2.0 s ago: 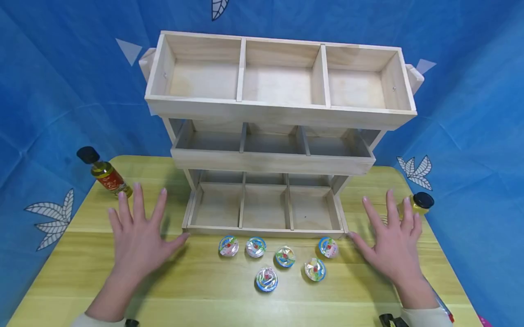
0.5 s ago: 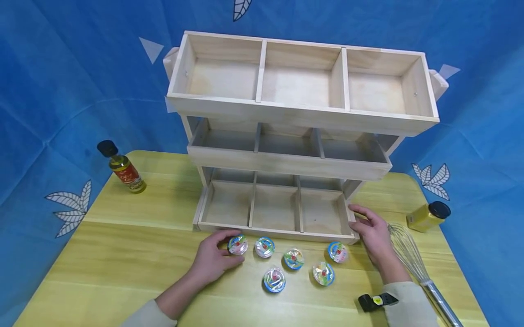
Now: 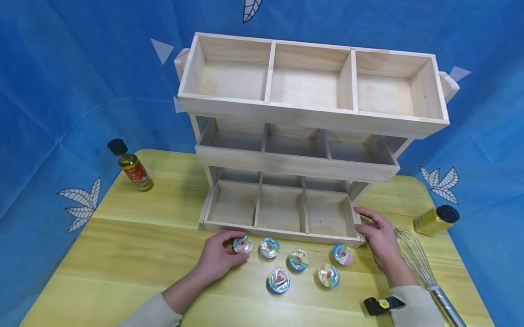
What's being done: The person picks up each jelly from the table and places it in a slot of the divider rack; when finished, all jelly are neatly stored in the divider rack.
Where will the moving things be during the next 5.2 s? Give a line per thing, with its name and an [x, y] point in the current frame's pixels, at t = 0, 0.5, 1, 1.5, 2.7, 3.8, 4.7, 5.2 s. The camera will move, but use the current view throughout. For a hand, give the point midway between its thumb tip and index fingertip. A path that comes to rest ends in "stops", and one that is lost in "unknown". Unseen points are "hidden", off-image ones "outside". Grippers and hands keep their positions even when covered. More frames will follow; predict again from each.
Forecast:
small jelly cup: [242, 244] [239, 249] [239, 227] [241, 196] [249, 195] stops
left hand: [249, 245] [246, 250] [245, 228] [247, 199] [254, 197] [251, 196] [264, 251] [271, 250]

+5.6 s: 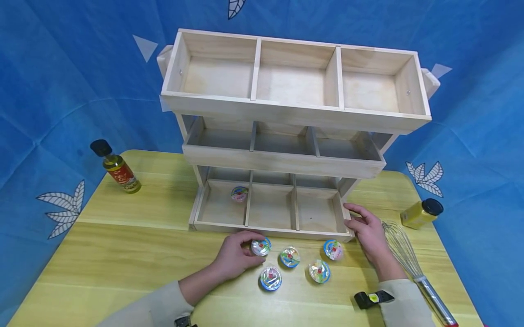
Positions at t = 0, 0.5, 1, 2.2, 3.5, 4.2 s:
small jelly cup: [260, 246] [256, 248] [243, 230] [236, 212] stops
left hand: [266, 250] [262, 251] [248, 231] [242, 213] [236, 211] [236, 211]

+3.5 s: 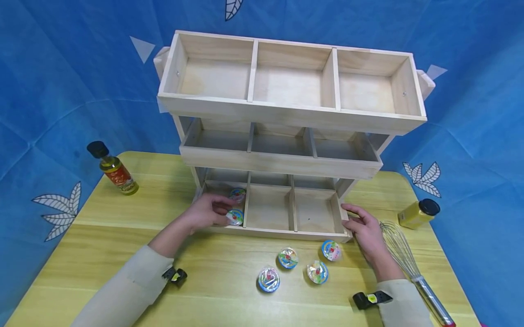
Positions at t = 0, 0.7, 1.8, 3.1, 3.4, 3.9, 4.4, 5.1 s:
small jelly cup: [269, 279] [269, 279] [269, 280] [266, 261] [268, 243] [275, 216] [280, 202] [283, 199]
left hand: [234, 212] [234, 213] [272, 273] [272, 261] [274, 244] [281, 217] [286, 203] [287, 201]

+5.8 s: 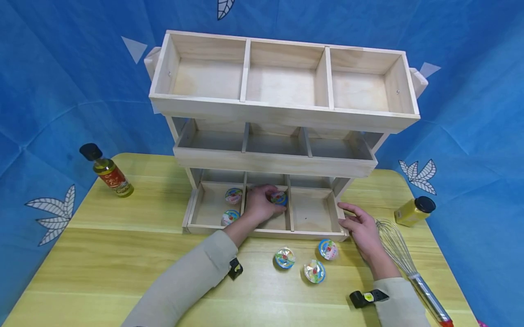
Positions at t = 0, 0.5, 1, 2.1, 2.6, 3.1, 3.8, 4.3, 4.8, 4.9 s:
small jelly cup: [284, 258] [284, 258] [284, 258] [285, 258] [286, 258] [283, 252] [275, 217] [278, 212] [280, 221] [280, 222]
left hand: [284, 200] [280, 198] [280, 209] [288, 260] [290, 260] [287, 253] [280, 219] [282, 213] [283, 220] [283, 220]

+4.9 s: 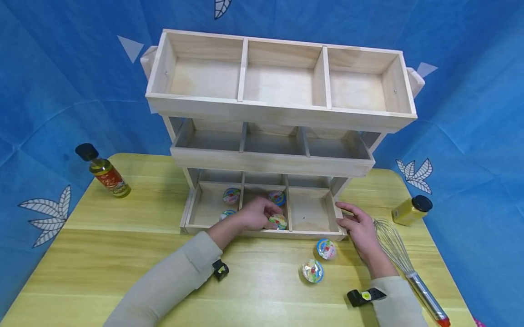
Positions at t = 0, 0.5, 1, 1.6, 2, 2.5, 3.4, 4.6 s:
small jelly cup: [312, 270] [312, 270] [312, 270] [312, 270] [312, 270] [312, 271] [320, 238] [322, 202]
left hand: [281, 220] [281, 219] [288, 215] [311, 258] [317, 274] [318, 275] [325, 240] [326, 202]

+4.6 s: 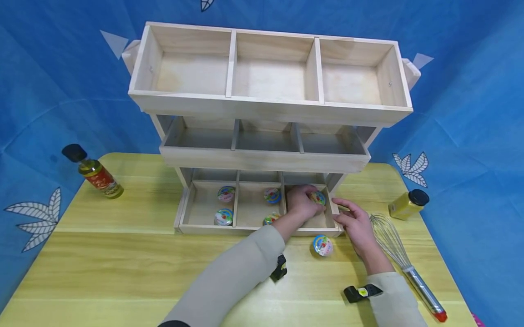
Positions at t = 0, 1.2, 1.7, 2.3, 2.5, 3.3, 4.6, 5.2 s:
small jelly cup: [323, 245] [323, 245] [323, 245] [323, 245] [323, 245] [323, 249] [320, 213] [319, 217]
left hand: [322, 198] [321, 199] [321, 222] [323, 252] [326, 249] [330, 250] [323, 215] [325, 218]

